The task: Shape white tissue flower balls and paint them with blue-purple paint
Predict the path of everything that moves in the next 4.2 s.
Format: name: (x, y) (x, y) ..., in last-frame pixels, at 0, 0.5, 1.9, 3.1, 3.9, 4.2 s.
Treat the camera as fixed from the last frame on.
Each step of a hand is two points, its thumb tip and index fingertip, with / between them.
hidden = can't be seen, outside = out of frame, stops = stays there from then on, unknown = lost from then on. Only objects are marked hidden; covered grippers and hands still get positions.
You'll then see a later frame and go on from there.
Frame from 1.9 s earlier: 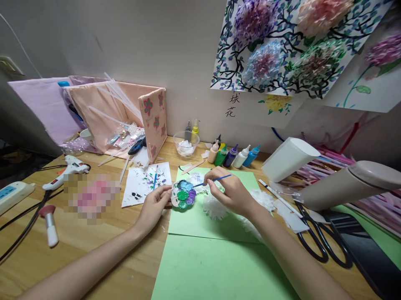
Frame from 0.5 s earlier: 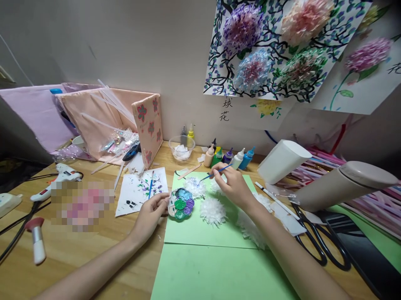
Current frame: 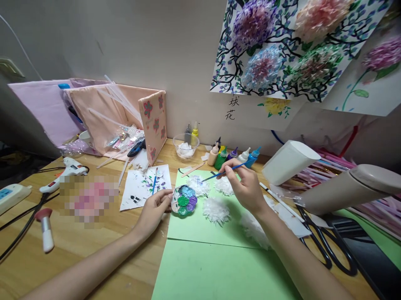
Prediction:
thin blue paintbrush: (222, 172) (208, 188) (218, 173) (225, 168) (229, 167) (211, 183)
right hand: (224, 169)/(220, 176) (208, 188)/(204, 191) (220, 169)/(218, 178) (226, 164)/(223, 173) (230, 162)/(225, 172) (209, 183)/(205, 188)

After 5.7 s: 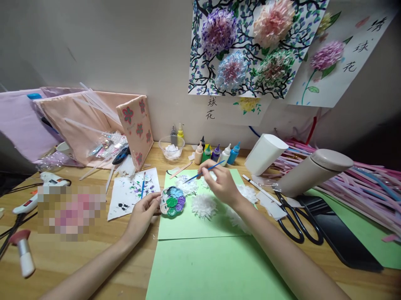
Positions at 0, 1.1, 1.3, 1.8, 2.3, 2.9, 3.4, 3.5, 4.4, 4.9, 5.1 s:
thin blue paintbrush: (204, 172) (207, 167) (204, 170) (205, 170) (197, 181) (197, 188) (193, 188) (192, 189) (194, 186) (196, 182) (197, 182)
right hand: (203, 170)/(200, 176) (207, 166)/(204, 172) (205, 167)/(202, 173) (205, 168)/(202, 173) (196, 180)/(193, 187) (194, 188)/(191, 193) (192, 188)/(189, 193) (192, 188)/(189, 193) (193, 186)/(190, 190) (194, 183)/(191, 189) (196, 182)/(192, 188)

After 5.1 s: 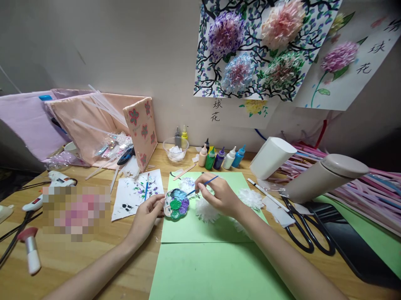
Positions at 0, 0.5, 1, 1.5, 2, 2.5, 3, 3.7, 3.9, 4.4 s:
thin blue paintbrush: (202, 185) (206, 172) (205, 173) (209, 175) (198, 188) (198, 189) (198, 189) (198, 190) (201, 186) (198, 189)
right hand: (201, 185)/(197, 191) (208, 169)/(204, 178) (205, 172)/(201, 179) (208, 173)/(204, 181) (198, 187)/(195, 193) stops

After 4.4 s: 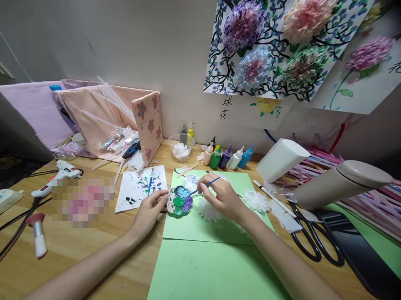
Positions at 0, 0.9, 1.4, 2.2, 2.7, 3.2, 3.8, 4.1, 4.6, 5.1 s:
thin blue paintbrush: (204, 187) (204, 186) (207, 186) (202, 187) (203, 187) (214, 178) (209, 174) (209, 174) (205, 176) (205, 176)
right hand: (203, 185)/(200, 191) (203, 183)/(200, 190) (203, 184)/(200, 192) (201, 186)/(198, 193) (201, 186)/(199, 194) (213, 175)/(207, 182) (209, 174)/(203, 177) (208, 174)/(203, 176) (206, 176)/(200, 177) (206, 176)/(200, 177)

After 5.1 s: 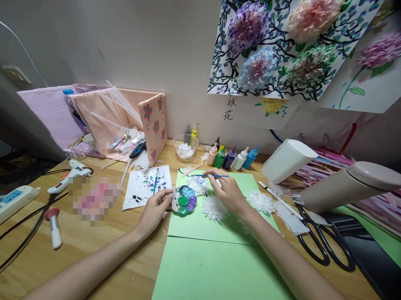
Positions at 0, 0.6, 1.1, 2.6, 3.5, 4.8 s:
thin blue paintbrush: (208, 176) (206, 177) (211, 186) (208, 189) stops
right hand: (209, 176)/(203, 177) (208, 177)/(201, 179) (210, 186)/(207, 192) (205, 189)/(202, 194) (204, 188)/(198, 193) (204, 187)/(202, 195)

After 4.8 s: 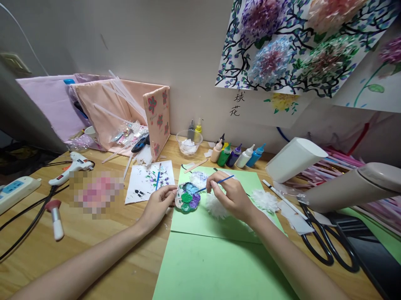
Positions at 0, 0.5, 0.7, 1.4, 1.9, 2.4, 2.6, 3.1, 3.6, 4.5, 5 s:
thin blue paintbrush: (214, 184) (213, 185) (213, 186) (220, 186) (207, 157) (203, 160) (206, 157) (207, 157) (207, 158) (208, 158) (202, 166)
right hand: (211, 184)/(207, 191) (213, 184)/(210, 191) (212, 185)/(209, 192) (218, 183)/(212, 190) (208, 151)/(204, 159) (203, 157)/(203, 166) (206, 154)/(204, 163) (208, 153)/(206, 162) (207, 154)/(205, 164) (211, 152)/(208, 163) (198, 164)/(201, 175)

